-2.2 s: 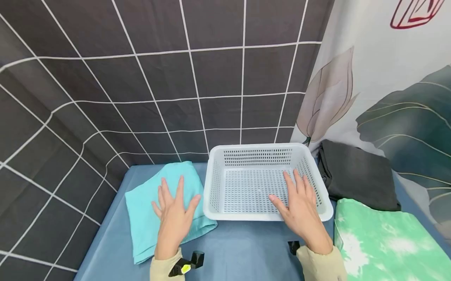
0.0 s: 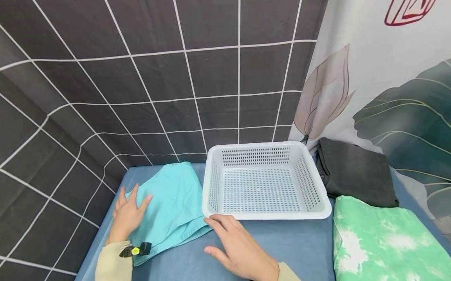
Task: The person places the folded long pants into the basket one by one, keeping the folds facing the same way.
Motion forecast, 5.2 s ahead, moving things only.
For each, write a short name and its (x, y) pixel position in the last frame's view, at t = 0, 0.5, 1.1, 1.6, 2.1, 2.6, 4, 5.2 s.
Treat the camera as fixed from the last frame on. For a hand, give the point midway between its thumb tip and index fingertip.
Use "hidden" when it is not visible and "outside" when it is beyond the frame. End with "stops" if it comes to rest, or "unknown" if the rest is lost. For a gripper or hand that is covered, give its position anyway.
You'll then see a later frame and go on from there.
folded turquoise pants: (168, 208) (168, 208) (168, 208) (168, 208) (168, 207) (167, 210) (168, 225) (165, 230)
left hand: (144, 191) (142, 189) (145, 195) (148, 197) (147, 198) (146, 200) (143, 219) (125, 230)
right hand: (206, 235) (195, 249) (194, 241) (197, 241) (198, 241) (200, 242) (203, 246) (208, 230)

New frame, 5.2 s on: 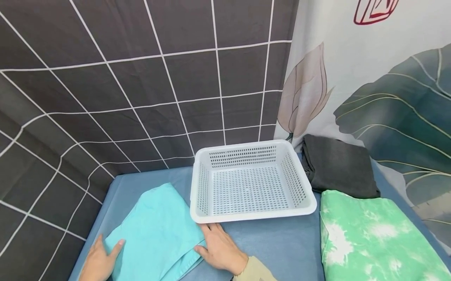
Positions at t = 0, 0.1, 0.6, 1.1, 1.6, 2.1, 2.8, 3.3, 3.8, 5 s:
folded turquoise pants: (154, 237) (153, 237) (153, 237) (152, 237) (150, 235) (147, 236) (142, 235) (138, 235) (136, 233) (132, 226)
left hand: (112, 240) (112, 241) (116, 239) (115, 239) (111, 241) (106, 244) (98, 243) (92, 242) (87, 239) (80, 230)
right hand: (198, 233) (197, 234) (195, 239) (194, 240) (194, 238) (192, 239) (188, 239) (186, 241) (185, 240) (184, 236)

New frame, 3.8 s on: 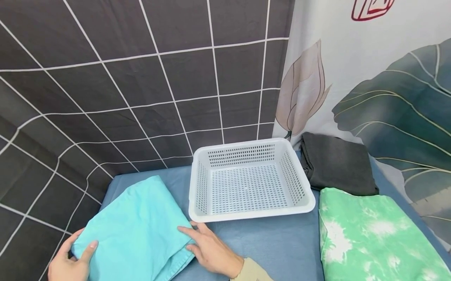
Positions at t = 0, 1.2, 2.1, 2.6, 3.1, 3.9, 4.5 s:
folded turquoise pants: (135, 233) (131, 227) (146, 212) (160, 204) (172, 199) (185, 193) (195, 189)
left hand: (86, 240) (79, 230) (97, 204) (111, 192) (124, 185) (135, 183) (147, 179)
right hand: (184, 239) (183, 236) (199, 215) (211, 203) (222, 196) (235, 190) (245, 186)

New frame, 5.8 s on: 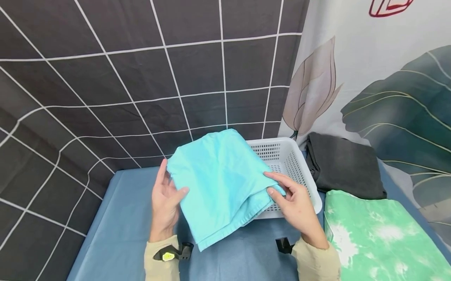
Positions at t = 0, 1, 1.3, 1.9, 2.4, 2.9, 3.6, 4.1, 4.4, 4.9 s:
folded turquoise pants: (221, 184) (229, 180) (230, 178) (233, 178) (234, 183) (235, 183) (236, 182) (237, 180) stops
left hand: (177, 174) (192, 158) (194, 158) (202, 160) (207, 163) (216, 191) (221, 205) (223, 206) (224, 205) (222, 210)
right hand: (270, 184) (271, 188) (270, 189) (269, 191) (270, 191) (272, 192) (269, 195) (273, 199) (273, 199) (275, 203)

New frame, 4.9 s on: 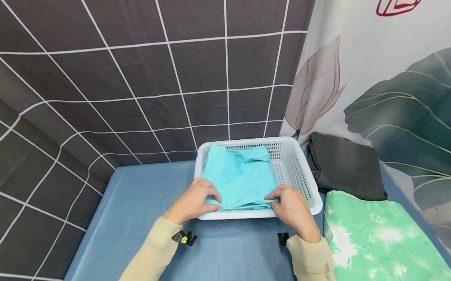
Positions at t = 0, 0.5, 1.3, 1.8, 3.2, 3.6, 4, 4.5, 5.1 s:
left hand: (223, 208) (223, 210) (226, 202) (221, 187) (229, 186) (229, 187) (228, 185) (230, 185) (235, 187)
right hand: (275, 203) (270, 206) (271, 208) (271, 208) (271, 207) (267, 201) stops

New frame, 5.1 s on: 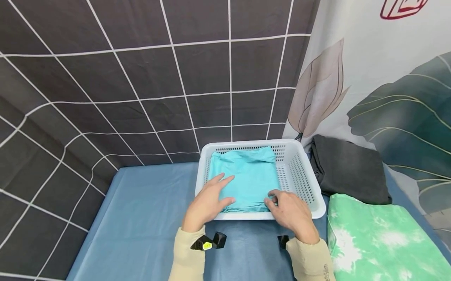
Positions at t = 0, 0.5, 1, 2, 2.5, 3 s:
left hand: (237, 189) (243, 189) (250, 192) (294, 210) (312, 226) (325, 242)
right hand: (270, 200) (271, 200) (278, 189) (310, 189) (333, 195) (363, 200)

